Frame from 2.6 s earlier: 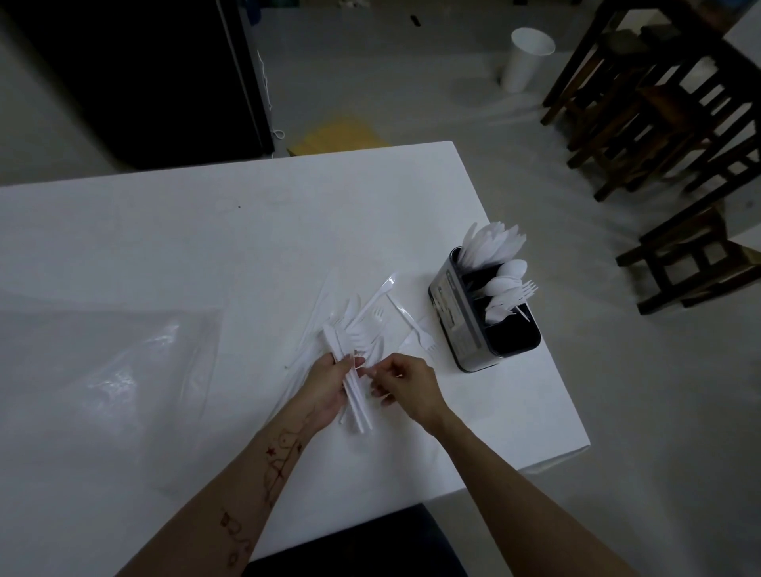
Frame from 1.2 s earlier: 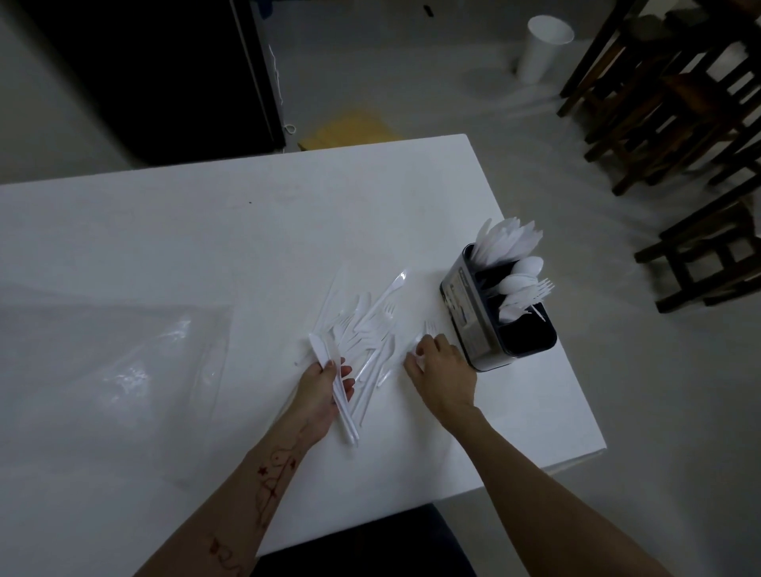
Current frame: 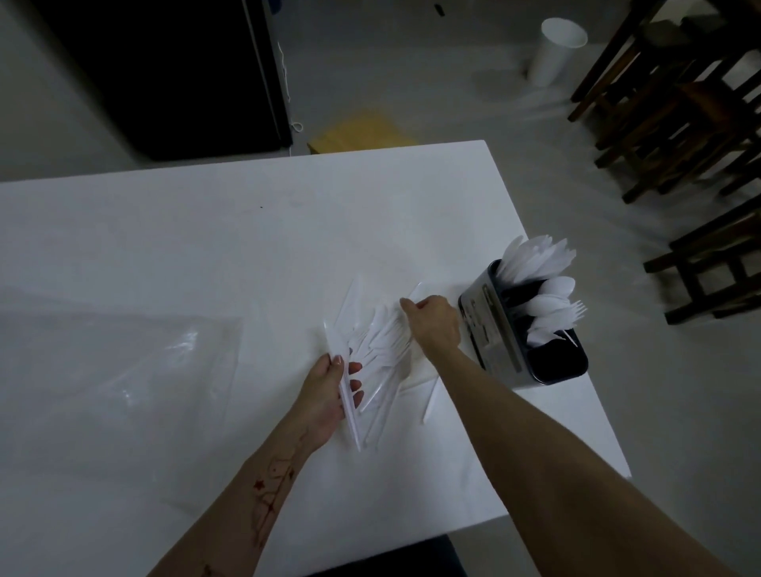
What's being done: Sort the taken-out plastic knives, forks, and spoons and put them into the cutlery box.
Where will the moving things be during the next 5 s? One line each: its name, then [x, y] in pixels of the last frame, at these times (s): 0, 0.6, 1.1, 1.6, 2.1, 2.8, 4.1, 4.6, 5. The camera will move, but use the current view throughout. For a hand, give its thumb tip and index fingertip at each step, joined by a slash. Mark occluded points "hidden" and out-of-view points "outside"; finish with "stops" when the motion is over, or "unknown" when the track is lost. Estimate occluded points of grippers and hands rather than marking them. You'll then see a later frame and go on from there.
bunch of white plastic knives: [345, 385] [354, 378] [356, 404] [340, 413] [339, 415] [354, 415] [340, 406] [341, 403] [354, 402]
white plastic knife: [402, 307] [386, 340] hidden hidden hidden hidden hidden hidden hidden
white plastic knife: hidden hidden [390, 404] [390, 404] [391, 400] [372, 393] hidden hidden hidden
white plastic knife: hidden hidden hidden hidden hidden hidden [382, 383] [410, 375] [371, 377]
left hand: [340, 358]/[353, 353] [359, 351]/[366, 347] [373, 400]/[373, 390] [356, 410]/[354, 394] [354, 403]/[358, 401] [376, 413]/[369, 399] [354, 408]/[353, 393] [354, 385]/[359, 389] [369, 396]/[369, 382]
right hand: [404, 299]/[411, 316] [403, 308]/[408, 324] [434, 400]/[446, 398] [385, 393]/[402, 410] [385, 386]/[406, 392] [384, 379]/[388, 393] [392, 368]/[401, 384] [415, 372]/[415, 381] [375, 378]/[379, 380]

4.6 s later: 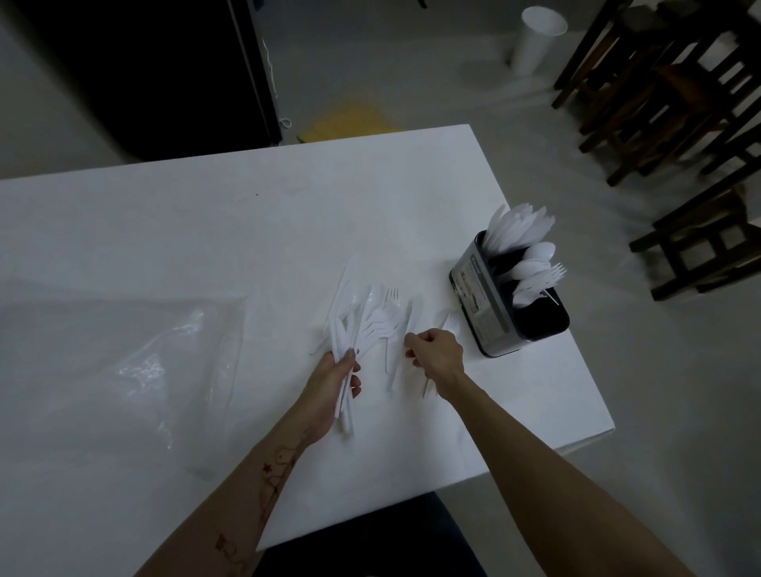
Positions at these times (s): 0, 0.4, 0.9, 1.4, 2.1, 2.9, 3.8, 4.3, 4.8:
bunch of white plastic knives: [342, 371] [354, 369] [324, 372] [324, 374] [311, 382] [299, 384] [266, 382] [273, 390] [260, 398]
white plastic knife: [405, 343] [370, 345] hidden hidden hidden hidden hidden hidden hidden
left hand: [354, 354]/[358, 358] [368, 362]/[367, 351] [342, 368]/[333, 363] [336, 376]/[331, 360] [323, 379]/[320, 364] [311, 382]/[307, 369] [283, 388]/[275, 376] [285, 381]/[283, 367] [273, 392]/[267, 373]
right hand: [410, 340]/[411, 348] [373, 346]/[377, 348] [366, 324]/[374, 347] [410, 334]/[419, 346] [365, 335]/[370, 351] [367, 331]/[370, 346] [346, 339]/[345, 356] [329, 344]/[341, 350] [323, 341]/[339, 351]

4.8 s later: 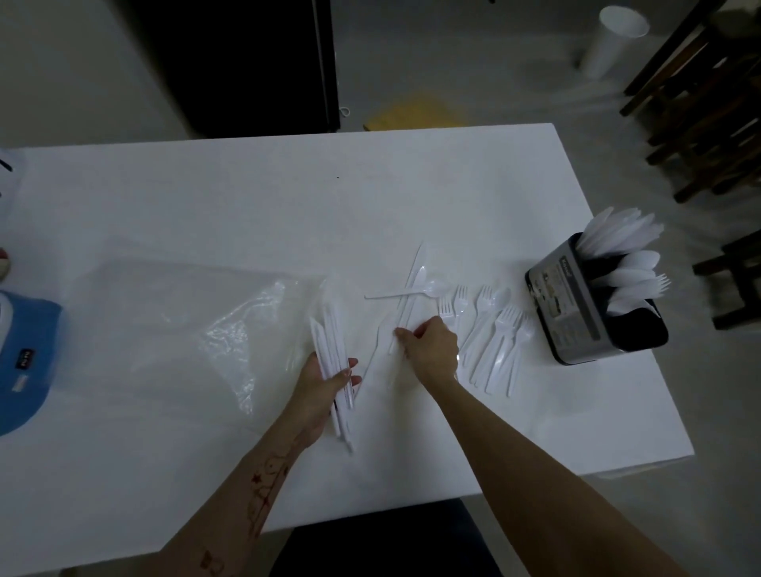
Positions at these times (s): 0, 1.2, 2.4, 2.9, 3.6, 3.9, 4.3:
bunch of white plastic knives: [337, 375] [343, 370] [351, 354] [363, 342] [362, 351] [365, 353] [374, 352]
white plastic knife: [414, 276] [414, 276] [413, 272] [390, 315] hidden hidden hidden
white plastic spoon: [407, 294] [425, 308] hidden [433, 289] [443, 305] stops
left hand: [350, 370]/[343, 351] [360, 369]/[350, 361] [366, 352]/[359, 331] [382, 336]/[370, 321] [375, 355]/[365, 331] [382, 357]/[376, 339] [394, 358]/[385, 333]
right hand: [397, 327]/[412, 339] [400, 332]/[415, 342] [405, 275]/[428, 276] [393, 316]/[395, 324] [438, 319]/[453, 324] [413, 319]/[419, 335] [397, 322]/[402, 331]

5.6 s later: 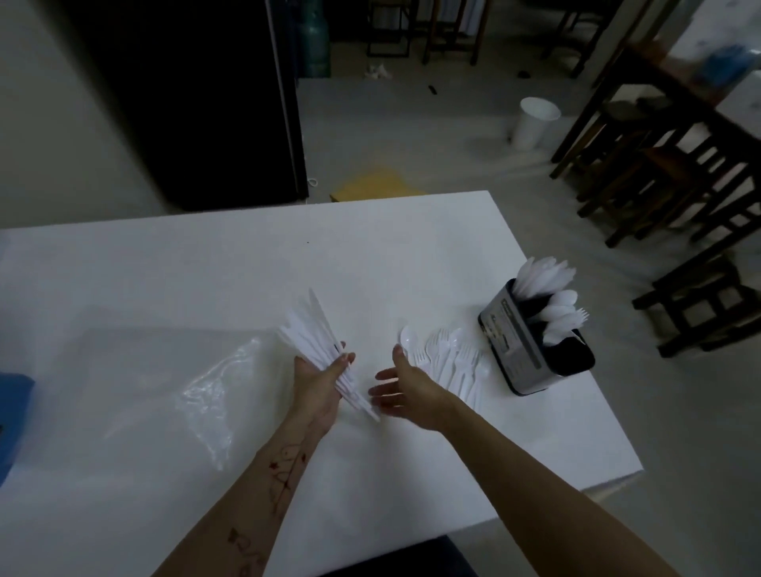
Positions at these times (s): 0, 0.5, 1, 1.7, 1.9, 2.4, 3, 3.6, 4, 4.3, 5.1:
bunch of white plastic knives: [328, 355] [413, 314] [544, 236] [549, 233] [557, 234] [561, 236] [565, 244] [553, 262] [554, 263] [557, 265] [546, 275]
left hand: [349, 362]/[336, 343] [431, 321]/[414, 301] [550, 264]/[542, 235] [550, 259]/[540, 227] [551, 261]/[543, 228] [554, 261]/[551, 229] [526, 257]/[530, 258] [487, 245]/[496, 248] [530, 273]/[523, 263] [537, 279]/[524, 266] [490, 317]/[473, 288]
right hand: [395, 347]/[374, 381] [460, 276]/[435, 309] [538, 213]/[548, 201] [545, 216]/[544, 208] [552, 218]/[551, 217] [551, 228]/[551, 229] [553, 236]/[557, 243] [535, 255]/[553, 262] [545, 246]/[542, 251] [566, 239]/[570, 209] [521, 262]/[506, 242]

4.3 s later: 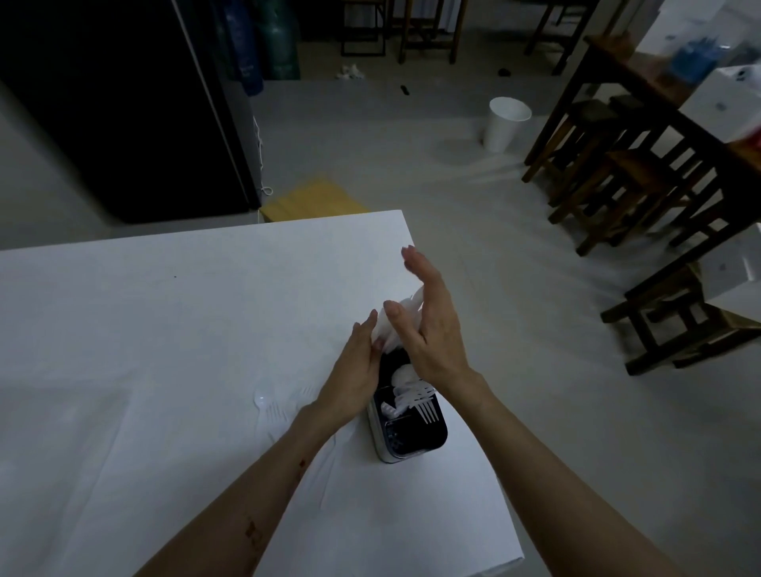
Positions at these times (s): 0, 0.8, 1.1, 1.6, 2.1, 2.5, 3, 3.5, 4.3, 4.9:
white plastic spoon: [262, 407] [262, 407] [262, 407] [262, 407] [250, 419] [228, 433] [223, 443] [224, 449] [231, 449] [254, 372]
left hand: [386, 334]/[385, 313] [331, 380]/[321, 341] [261, 441]/[262, 407] [236, 508]/[246, 483] [203, 463]/[219, 445] [226, 429]/[236, 426] [226, 439]/[233, 436] [228, 444]/[236, 437] [231, 442]/[242, 436] [257, 374]/[262, 368]
right hand: [390, 296]/[407, 255] [342, 322]/[346, 290] [298, 401]/[287, 392] [279, 459]/[289, 459] [253, 445]/[263, 447] [250, 446]/[258, 455] [306, 438]/[316, 439] [315, 435]/[333, 430] [318, 458]/[352, 446] [323, 423]/[323, 405]

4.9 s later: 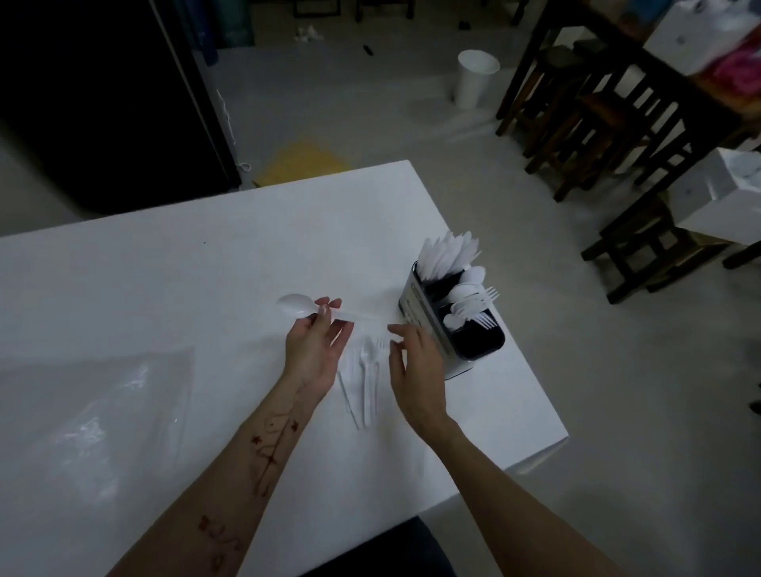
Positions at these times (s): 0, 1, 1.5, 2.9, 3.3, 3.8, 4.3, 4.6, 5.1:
bunch of white plastic forks: hidden hidden hidden [331, 393] [318, 390] [311, 396] [316, 398] [305, 402] [300, 397]
white plastic fork: hidden hidden [362, 371] [362, 371] [362, 371] [362, 371] [362, 371] [364, 378] [313, 402]
left hand: [329, 308]/[333, 302] [348, 339]/[355, 320] [306, 381]/[314, 370] [331, 372]/[346, 372] [317, 371]/[328, 373] [314, 377]/[319, 373] [326, 377]/[331, 375] [302, 383]/[309, 384] [303, 380]/[307, 377]
right hand: [394, 345]/[391, 330] [398, 323]/[390, 306] [375, 375]/[382, 384] [348, 386]/[357, 390] [369, 383]/[378, 385] [362, 379]/[378, 382] [337, 389]/[345, 393] [371, 382]/[380, 385] [340, 403]/[359, 402]

